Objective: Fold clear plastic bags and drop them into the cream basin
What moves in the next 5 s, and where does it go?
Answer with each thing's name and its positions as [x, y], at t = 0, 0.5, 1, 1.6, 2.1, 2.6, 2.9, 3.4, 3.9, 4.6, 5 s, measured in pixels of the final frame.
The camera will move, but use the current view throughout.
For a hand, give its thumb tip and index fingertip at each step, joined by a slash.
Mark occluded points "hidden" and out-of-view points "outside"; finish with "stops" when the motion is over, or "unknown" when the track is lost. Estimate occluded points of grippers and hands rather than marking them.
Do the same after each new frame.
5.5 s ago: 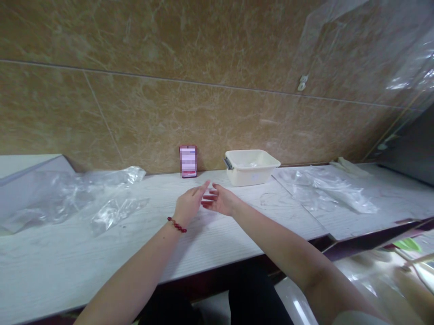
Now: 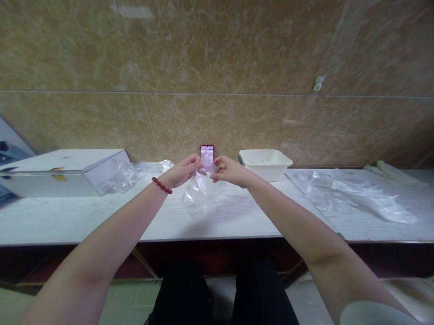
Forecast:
large clear plastic bag: [201, 191] [223, 211] [219, 194] [212, 173] [209, 177] [209, 184] [210, 185] [211, 185] [210, 187] stops
left hand: [203, 164]/[199, 166] [202, 185]/[208, 175] [202, 174]/[200, 173] [203, 166]/[201, 168] [196, 187]/[198, 187] [203, 195]/[204, 196] [217, 210]/[213, 198] stops
right hand: [210, 178]/[211, 165] [223, 190]/[225, 185] [222, 169]/[225, 170] [222, 157]/[223, 158] [224, 189]/[221, 189] [219, 194]/[215, 192] [215, 199]/[215, 192] [221, 188]/[219, 184] [218, 186]/[220, 179] [201, 184]/[198, 182] [194, 189]/[191, 190]

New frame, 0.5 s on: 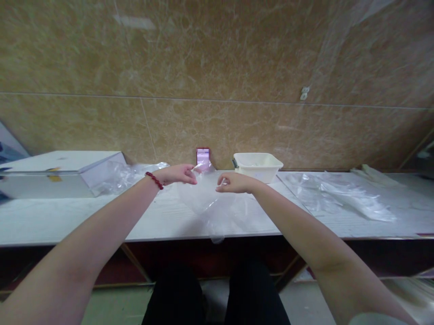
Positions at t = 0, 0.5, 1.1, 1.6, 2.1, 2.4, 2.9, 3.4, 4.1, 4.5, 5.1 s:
large clear plastic bag: [213, 204] [211, 191] [206, 173] [203, 176] [202, 183] [204, 185] [205, 184] [204, 186] stops
left hand: [196, 184]/[202, 175] [196, 174]/[195, 174] [198, 167]/[196, 169] [191, 187]/[193, 188] [197, 195]/[199, 196] [211, 210]/[207, 199] stops
right hand: [216, 189]/[218, 184] [216, 170]/[218, 171] [217, 159]/[217, 159] [217, 189]/[215, 189] [213, 194]/[209, 193] [209, 199]/[209, 193] [215, 189]/[213, 185] [213, 187]/[214, 181] [196, 185]/[193, 184] [189, 189]/[186, 190] [198, 209]/[201, 197]

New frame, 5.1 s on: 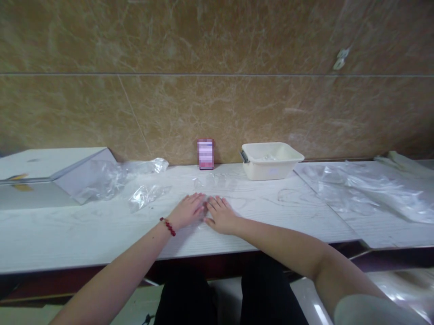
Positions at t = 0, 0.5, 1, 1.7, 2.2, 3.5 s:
left hand: [202, 208]/[204, 197] [182, 196]/[176, 188] [187, 192]/[185, 192] [199, 191]/[196, 184] [191, 196]/[192, 194] [198, 204]/[200, 194]
right hand: [205, 219]/[206, 201] [218, 190]/[222, 179] [217, 183]/[219, 177] [203, 195]/[198, 182] [210, 197]/[206, 199] [237, 182]/[240, 180]

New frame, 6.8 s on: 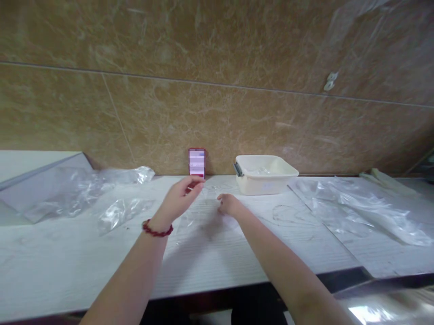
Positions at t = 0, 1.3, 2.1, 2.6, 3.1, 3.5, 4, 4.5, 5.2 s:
large clear plastic bag: [202, 208] [207, 213] [203, 217] [202, 217] [207, 217] [206, 217] [204, 214] [201, 222] [204, 225]
left hand: [199, 189]/[202, 187] [203, 203]/[203, 198] [183, 199]/[184, 195] [185, 200]/[184, 196] [204, 213]/[204, 204] [201, 214]/[201, 202] [193, 205]/[195, 199] [183, 237]/[188, 222] [189, 247]/[196, 244]
right hand: [221, 209]/[217, 201] [218, 204]/[214, 202] [217, 210]/[214, 201] [218, 214]/[217, 204] [220, 214]/[218, 204] [221, 213]/[218, 204] [219, 211]/[216, 205] [220, 248]/[219, 247] [229, 256]/[218, 233]

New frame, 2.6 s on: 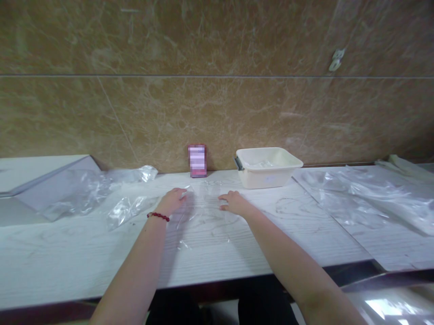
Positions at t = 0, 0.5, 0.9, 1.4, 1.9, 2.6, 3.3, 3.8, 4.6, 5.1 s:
left hand: [187, 196]/[187, 192] [205, 208]/[206, 199] [202, 209]/[203, 198] [194, 200]/[197, 194] [183, 231]/[189, 216] [189, 241]/[197, 238] [192, 203]/[191, 204] [193, 198]/[189, 192] [189, 197]/[186, 191] [187, 198]/[191, 191]
right hand: [220, 208]/[219, 198] [222, 208]/[219, 198] [222, 208]/[219, 198] [220, 206]/[217, 199] [221, 241]/[220, 240] [229, 248]/[218, 227] [219, 199]/[220, 200] [222, 199]/[226, 188] [219, 202]/[217, 193] [219, 203]/[218, 192]

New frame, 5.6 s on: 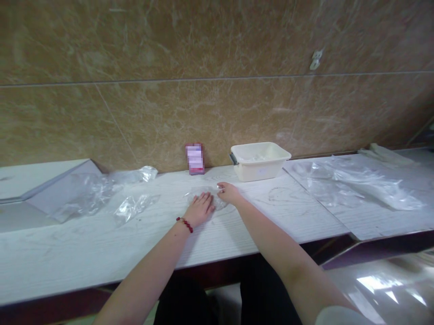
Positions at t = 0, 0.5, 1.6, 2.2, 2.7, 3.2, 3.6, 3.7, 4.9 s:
large clear plastic bag: [207, 197] [210, 199] [200, 201] [200, 201] [200, 202] [200, 202] [207, 198] [209, 199] [206, 195]
left hand: [214, 206]/[213, 197] [216, 208]/[214, 196] [190, 201]/[187, 195] [191, 201]/[188, 194] [190, 201]/[187, 197] [192, 201]/[189, 195] [209, 209]/[210, 197] [212, 212]/[211, 199] [198, 190]/[203, 188]
right hand: [218, 194]/[217, 185] [221, 195]/[222, 193] [207, 201]/[211, 191] [206, 202]/[211, 191] unknown

